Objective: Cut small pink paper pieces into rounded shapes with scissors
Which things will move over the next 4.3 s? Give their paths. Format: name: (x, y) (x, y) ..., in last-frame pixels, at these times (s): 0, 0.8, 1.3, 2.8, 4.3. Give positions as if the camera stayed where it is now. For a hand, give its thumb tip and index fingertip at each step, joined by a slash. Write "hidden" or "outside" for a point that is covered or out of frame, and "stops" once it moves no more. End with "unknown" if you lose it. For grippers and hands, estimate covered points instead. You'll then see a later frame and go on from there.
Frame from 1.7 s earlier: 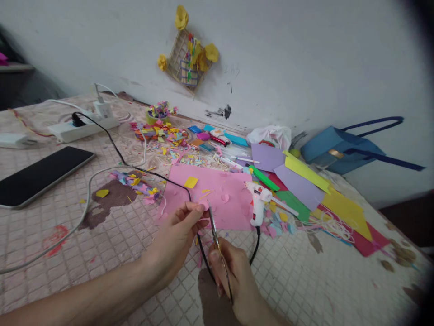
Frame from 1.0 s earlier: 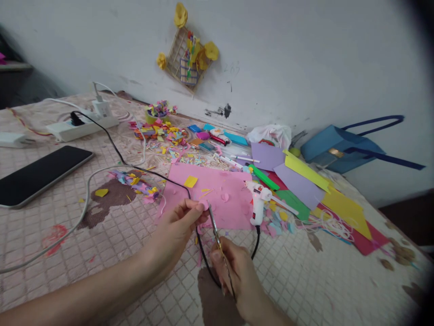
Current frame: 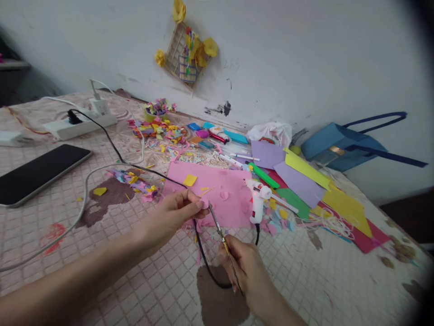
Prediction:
left hand: (207, 202)/(203, 210) (207, 208)/(202, 214) (209, 212)/(203, 218) (204, 203)/(202, 211) (209, 204)/(207, 212)
right hand: (213, 251)/(226, 268) (219, 250)/(227, 273) (220, 253)/(233, 274) (215, 248)/(220, 266) (213, 242)/(215, 263)

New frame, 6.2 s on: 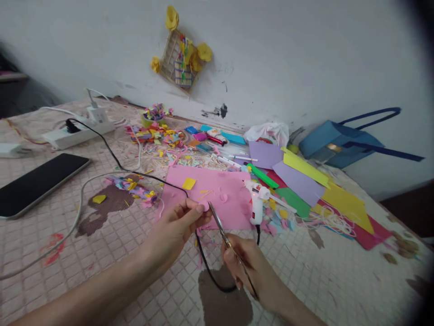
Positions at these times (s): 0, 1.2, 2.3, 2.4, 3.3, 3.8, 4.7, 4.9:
gold-handled scissors: (227, 242) (227, 243) (229, 243) (229, 243) (232, 244) (236, 246) (239, 248) (241, 241)
right hand: (222, 250)/(231, 268) (222, 250)/(233, 270) (224, 250)/(236, 269) (223, 250)/(237, 270) (223, 251)/(240, 269) (227, 252)/(247, 268) (243, 259)/(244, 279) (245, 249)/(239, 266)

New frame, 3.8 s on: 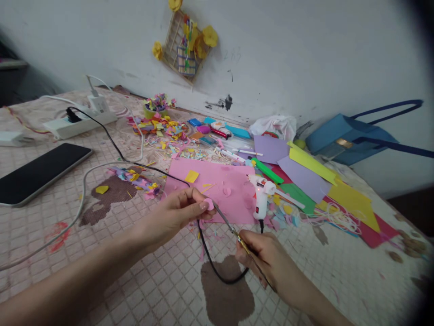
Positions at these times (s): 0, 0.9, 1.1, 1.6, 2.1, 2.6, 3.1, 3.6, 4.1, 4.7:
gold-handled scissors: (240, 240) (244, 242) (246, 236) (245, 219) (243, 215) (245, 217) (242, 222) (244, 221) (239, 231) (235, 239)
small rounded pink paper piece: (209, 204) (208, 203) (207, 202) (229, 257) (228, 254) (218, 230) (222, 233) (221, 232) (212, 212) (205, 200)
left hand: (210, 203)/(207, 209) (210, 203)/(203, 208) (210, 202)/(204, 208) (236, 255)/(226, 260) (236, 255)/(226, 259) (225, 228)/(217, 237) (227, 232)/(220, 241) (225, 231)/(219, 242) (216, 213)/(211, 219) (206, 199)/(203, 205)
right hand: (231, 246)/(251, 262) (249, 254)/(248, 273) (251, 243)/(243, 260) (245, 220)/(236, 238) (243, 217)/(232, 234) (235, 221)/(232, 235) (227, 231)/(227, 240) (231, 227)/(231, 239) (234, 233)/(230, 249) (229, 246)/(243, 266)

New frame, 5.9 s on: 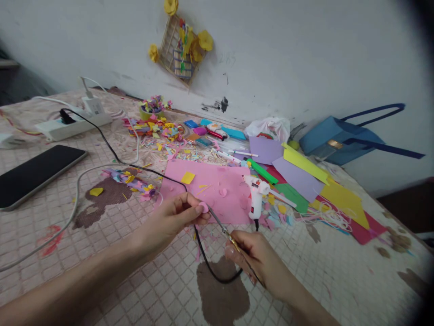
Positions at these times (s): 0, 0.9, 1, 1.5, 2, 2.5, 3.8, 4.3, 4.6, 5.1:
gold-handled scissors: (232, 240) (233, 239) (233, 239) (241, 236) (239, 220) (232, 221) (226, 234) (216, 237) stops
small rounded pink paper piece: (203, 207) (203, 207) (203, 207) (205, 209) (214, 227) hidden (202, 206) (196, 200) stops
left hand: (207, 208)/(202, 213) (206, 207)/(201, 213) (206, 207)/(201, 213) (208, 209)/(202, 216) (215, 226)/(211, 237) (217, 245)/(219, 241) (206, 205)/(203, 214) (199, 200)/(198, 209) stops
right hand: (220, 248)/(242, 262) (222, 249)/(246, 259) (222, 248)/(245, 258) (235, 239)/(237, 256) (223, 228)/(224, 235) (218, 228)/(229, 244) (214, 242)/(227, 255) (205, 246)/(216, 264) (204, 246)/(217, 261) (204, 249)/(217, 260)

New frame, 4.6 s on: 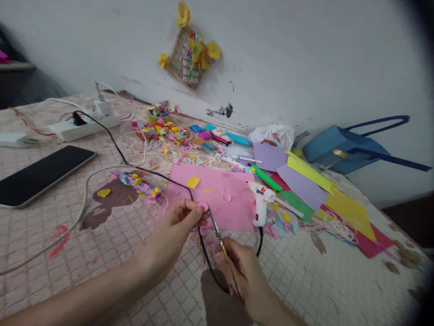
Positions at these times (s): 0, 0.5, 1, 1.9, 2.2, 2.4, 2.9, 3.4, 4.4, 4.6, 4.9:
gold-handled scissors: (221, 243) (222, 242) (226, 243) (235, 242) (235, 242) (236, 243) (239, 243) (239, 243) (247, 230) (243, 230) (243, 229)
small rounded pink paper piece: (203, 206) (203, 206) (205, 207) (208, 210) (208, 211) (208, 212) (207, 215) (208, 216) (216, 224) (219, 230) (221, 235)
left hand: (206, 206)/(205, 216) (205, 206)/(204, 216) (206, 206)/(205, 214) (211, 210)/(205, 217) (210, 211)/(205, 217) (211, 214)/(206, 219) (212, 216)/(206, 221) (213, 218)/(207, 221) (220, 224)/(214, 232) (223, 229)/(217, 238) (225, 234)/(220, 245)
right hand: (211, 252)/(222, 269) (209, 255)/(223, 268) (216, 255)/(230, 267) (232, 253)/(242, 265) (234, 253)/(246, 265) (235, 255)/(246, 265) (230, 254)/(245, 261) (236, 257)/(243, 257) (239, 238)/(232, 249) (228, 241)/(225, 245) (227, 239)/(225, 244)

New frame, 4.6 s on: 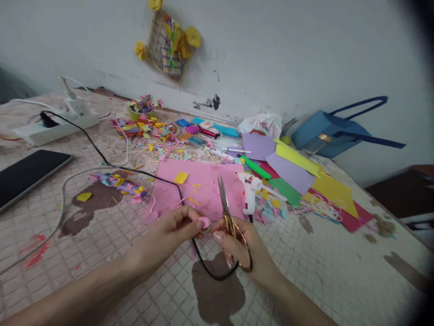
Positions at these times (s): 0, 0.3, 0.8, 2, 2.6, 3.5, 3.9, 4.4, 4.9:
gold-handled scissors: (229, 220) (229, 219) (227, 217) (228, 221) (228, 221) (228, 221) (226, 222) (227, 221) (216, 234)
small rounded pink paper piece: (204, 223) (207, 227) hidden hidden (207, 228) (208, 231) (208, 230) (208, 230) (190, 200)
left hand: (208, 221)/(203, 231) (210, 226)/(206, 237) (200, 235)/(210, 238) (201, 234)/(210, 239) (210, 227)/(206, 237) (213, 230)/(207, 240) (213, 233)/(208, 241) (213, 234)/(206, 241) (194, 203)/(190, 211)
right hand: (213, 232)/(213, 236) (212, 230)/(212, 235) (217, 227)/(226, 244) (216, 237)/(217, 241) (215, 229)/(218, 240) (213, 231)/(215, 240) (211, 232)/(215, 240) (212, 229)/(215, 240) (206, 244)/(219, 260)

